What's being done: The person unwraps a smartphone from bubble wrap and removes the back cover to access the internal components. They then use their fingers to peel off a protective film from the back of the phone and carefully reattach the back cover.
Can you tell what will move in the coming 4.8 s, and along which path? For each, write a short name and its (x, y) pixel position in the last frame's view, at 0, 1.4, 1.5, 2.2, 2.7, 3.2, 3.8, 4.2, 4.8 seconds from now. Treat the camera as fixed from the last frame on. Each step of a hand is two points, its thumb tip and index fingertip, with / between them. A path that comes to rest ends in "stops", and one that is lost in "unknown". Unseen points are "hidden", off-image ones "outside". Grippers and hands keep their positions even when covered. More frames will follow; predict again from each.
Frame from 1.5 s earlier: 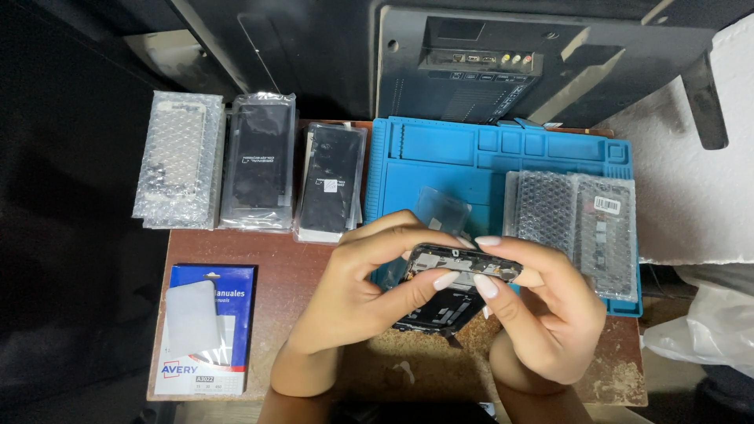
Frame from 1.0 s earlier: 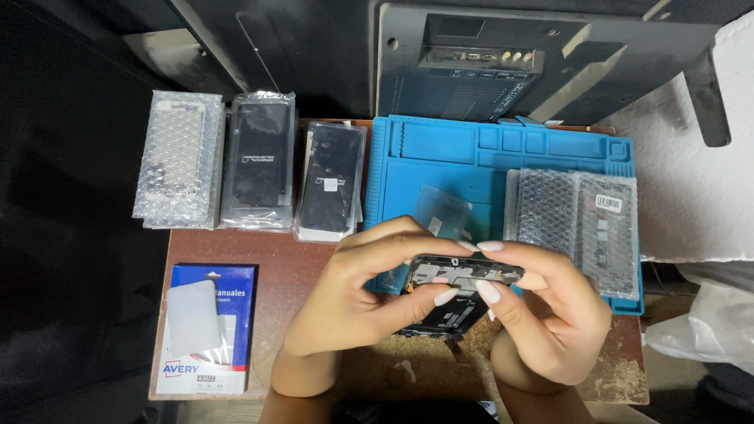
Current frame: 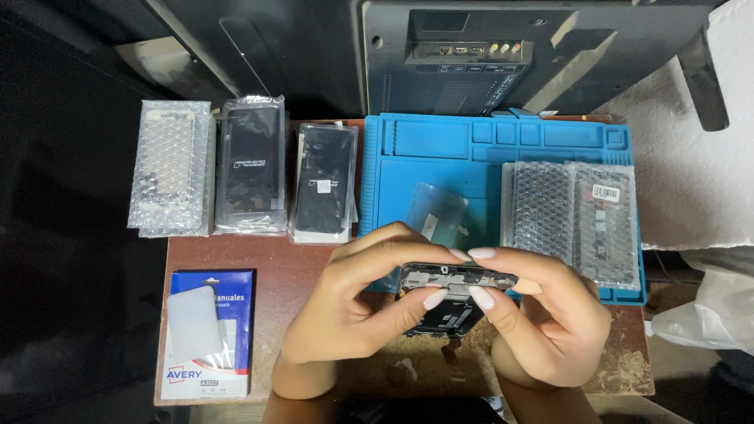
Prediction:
black smartphone with cracked screen and exposed internals: (451, 298) (451, 299) (451, 299) (452, 300) (453, 300) (450, 300) (456, 286) (434, 258) (421, 267)
left hand: (440, 291)/(457, 258) (443, 287)/(458, 260) (443, 286)/(458, 260) (439, 288)/(459, 263) (441, 288)/(459, 262) (441, 291)/(459, 265) (432, 291)/(459, 276) (419, 287)/(461, 276) (408, 294)/(459, 282)
right hand: (481, 293)/(488, 255) (478, 293)/(486, 257) (478, 293)/(487, 257) (478, 294)/(485, 260) (479, 295)/(485, 258) (477, 293)/(484, 255) (481, 286)/(469, 254) (462, 303)/(488, 272) (465, 298)/(473, 305)

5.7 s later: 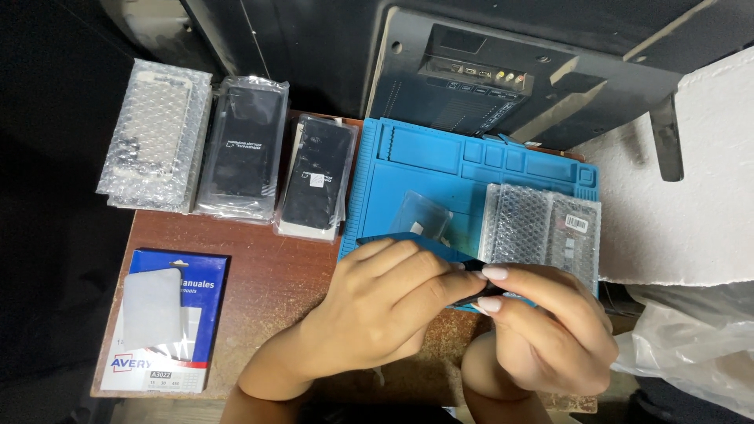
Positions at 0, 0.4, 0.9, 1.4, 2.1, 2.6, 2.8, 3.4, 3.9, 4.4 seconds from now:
black smartphone with cracked screen and exposed internals: (430, 267) (435, 276) (414, 233) (412, 225) (416, 220) (418, 220) (416, 216) (421, 217) (432, 222) (423, 218)
left hand: (437, 286)/(479, 275) (438, 287)/(478, 276) (454, 267)/(472, 258) (459, 274)/(474, 252) (461, 272)/(477, 253) (463, 273)/(477, 254) (465, 274)/(479, 255) (470, 277)/(483, 255) stops
right hand: (498, 280)/(483, 298) (503, 273)/(488, 296) (483, 277)/(488, 284) (486, 278)/(486, 280) (487, 278)/(487, 280) (484, 281)/(486, 284) (485, 280)/(488, 285) stops

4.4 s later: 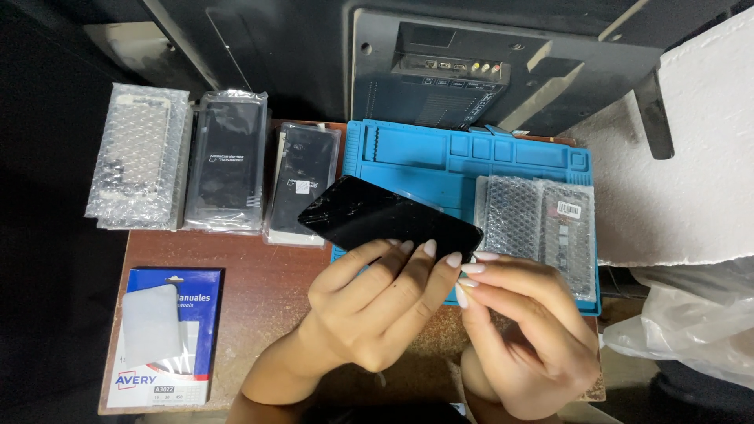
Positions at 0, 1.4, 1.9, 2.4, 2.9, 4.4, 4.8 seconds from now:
black smartphone with cracked screen and exposed internals: (390, 223) (412, 285) (413, 314) (415, 326) (418, 324) (418, 333) (417, 330)
left hand: (441, 279)/(455, 258) (430, 284)/(456, 279) (425, 312)/(443, 307) (425, 321)/(441, 312) (428, 315)/(446, 309) (431, 328)/(446, 319) (430, 324)/(444, 313)
right hand: (463, 282)/(466, 288) (457, 305)/(474, 299) (445, 339)/(456, 311) (485, 338)/(463, 312) (488, 332)/(467, 310) (492, 358)/(467, 327) (490, 354)/(469, 324)

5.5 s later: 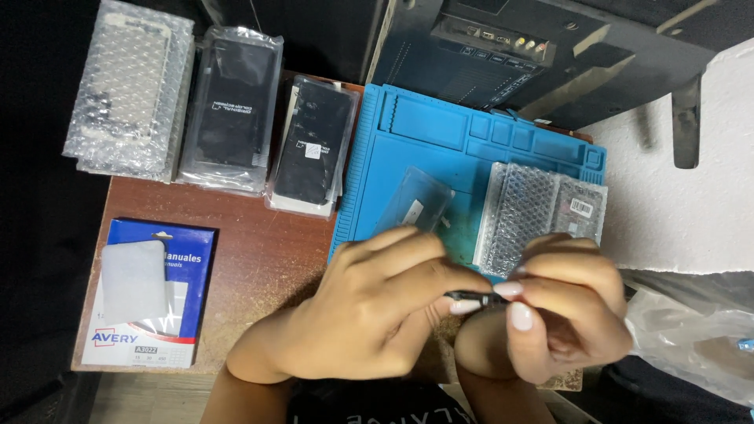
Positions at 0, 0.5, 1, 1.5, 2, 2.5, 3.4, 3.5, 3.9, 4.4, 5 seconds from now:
black smartphone with cracked screen and exposed internals: (445, 300) (403, 251) (395, 241) (398, 237) (412, 243) (402, 235) (413, 235) (419, 236) (466, 266) (492, 288) (492, 291)
left hand: (454, 289)/(486, 288) (433, 269)/(472, 260) (457, 274)/(471, 264) (469, 276)/(477, 267) (445, 277)/(481, 269) (469, 284)/(480, 267) (458, 277)/(485, 268) (448, 269)/(485, 265) (467, 272)/(504, 280) (497, 300)/(516, 287) (507, 330)/(521, 302)
right hand: (516, 304)/(512, 286) (481, 283)/(494, 283) (486, 285)/(489, 285) (488, 284)/(489, 289) (488, 287)/(495, 292) (488, 289)/(493, 288) (489, 290)/(493, 292) (494, 286)/(497, 289) (493, 305)/(525, 272) (474, 309)/(504, 274) (499, 304)/(506, 284)

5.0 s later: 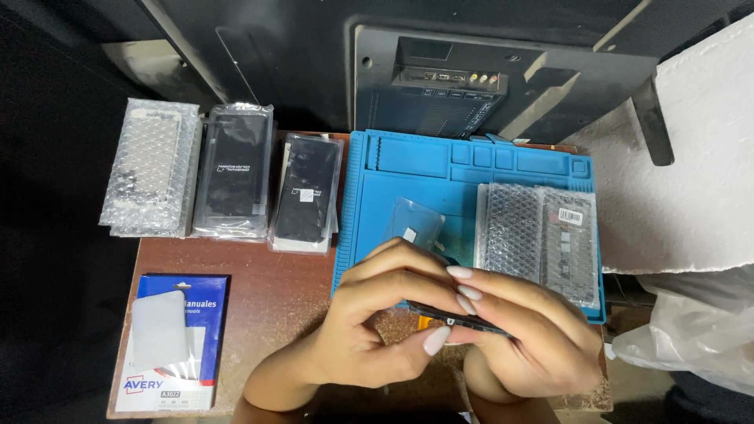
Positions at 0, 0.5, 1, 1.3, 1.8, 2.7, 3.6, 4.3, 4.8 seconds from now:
black smartphone with cracked screen and exposed internals: (445, 300) (441, 301) (439, 298) (440, 295) (437, 294) (440, 292) (447, 292) (430, 293) (428, 294)
left hand: (447, 330)/(464, 306) (443, 331)/(460, 314) (445, 331)/(461, 315) (445, 342)/(462, 317) (442, 339)/(461, 320) (443, 341)/(460, 323) (450, 339)/(466, 322) (435, 336)/(445, 313) (428, 336)/(446, 312)
right hand: (462, 314)/(463, 294) (452, 309)/(461, 297) (443, 319)/(465, 299) (460, 312)/(463, 299) (471, 304)/(462, 301) (454, 319)/(463, 304) (482, 311)/(464, 304) (421, 341)/(444, 295) (435, 335)/(444, 300)

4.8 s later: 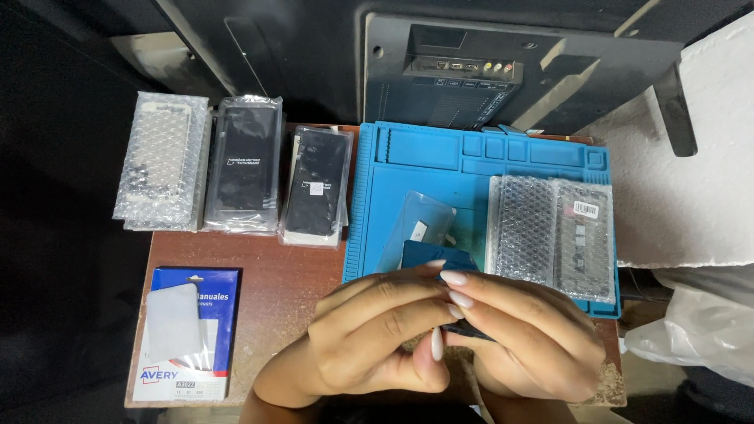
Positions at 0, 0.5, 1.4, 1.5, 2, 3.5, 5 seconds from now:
black smartphone with cracked screen and exposed internals: (441, 287) (442, 285) (455, 262) (458, 261) (469, 267) (490, 262) (496, 278)
left hand: (442, 330)/(459, 305) (437, 331)/(454, 305) (434, 312)/(449, 283) (436, 309)/(451, 281) (440, 312)/(461, 282) (446, 308)/(458, 287) (466, 306)/(475, 289)
right hand: (447, 329)/(457, 294) (432, 323)/(453, 292) (441, 294)/(456, 277) (443, 291)/(458, 273) (454, 294)/(469, 271) (460, 292)/(470, 281) (462, 313)/(483, 290)

